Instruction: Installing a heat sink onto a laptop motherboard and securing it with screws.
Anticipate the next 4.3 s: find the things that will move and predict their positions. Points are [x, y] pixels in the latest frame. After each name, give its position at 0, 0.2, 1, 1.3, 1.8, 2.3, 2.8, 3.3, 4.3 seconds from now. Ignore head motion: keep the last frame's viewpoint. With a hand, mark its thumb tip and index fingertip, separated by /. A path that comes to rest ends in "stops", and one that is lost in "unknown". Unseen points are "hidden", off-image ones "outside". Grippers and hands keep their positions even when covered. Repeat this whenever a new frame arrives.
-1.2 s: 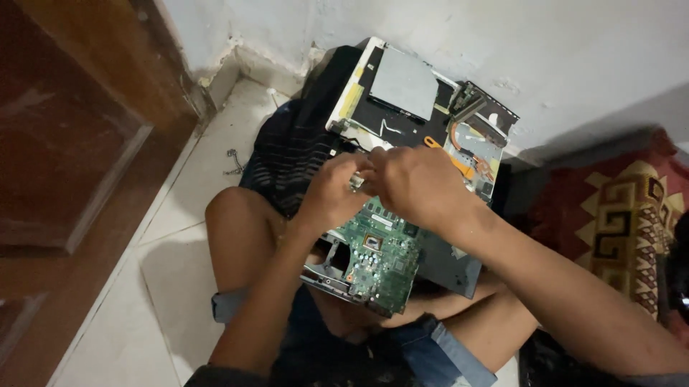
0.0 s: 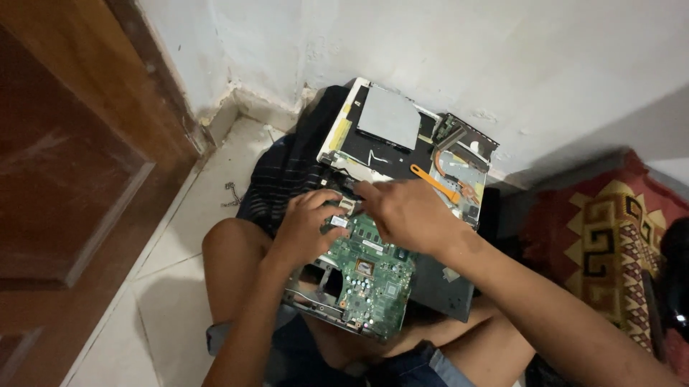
thin black screwdriver: hidden hidden [361, 209] [362, 212] [427, 236] [507, 291] [505, 303] [486, 287] [419, 199]
left hand: [346, 230]/[343, 216] [348, 232]/[343, 217] [344, 230]/[344, 219] [343, 229]/[346, 218] [380, 243]/[379, 232] [443, 284]/[432, 285] [444, 298]/[437, 294] [359, 246]/[350, 224] [341, 236]/[331, 211]
right hand: [372, 210]/[372, 207] [360, 207]/[375, 214] [372, 206]/[374, 208] [374, 206]/[373, 205] [450, 232]/[439, 226] [533, 292]/[527, 289] [535, 313]/[524, 310] [502, 296]/[500, 283] [419, 214]/[421, 207]

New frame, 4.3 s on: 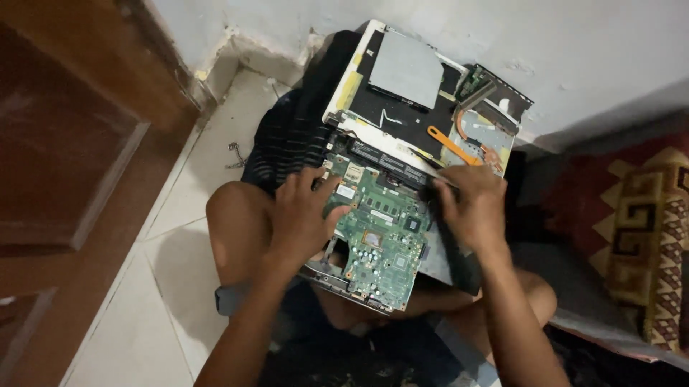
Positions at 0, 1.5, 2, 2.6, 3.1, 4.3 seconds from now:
small wireless card with white label: [346, 191] [345, 192] [344, 192] [346, 191] [347, 190] [452, 238]
left hand: [348, 206]/[337, 179] [348, 204]/[335, 186] [348, 205]/[335, 187] [350, 205]/[337, 186] [349, 206]/[338, 185] [321, 221]/[311, 202]
right hand: [434, 184]/[437, 176] [354, 210]/[355, 198] [354, 213]/[354, 196] [353, 215]/[354, 197] [355, 212]/[357, 193] [458, 238]/[463, 235]

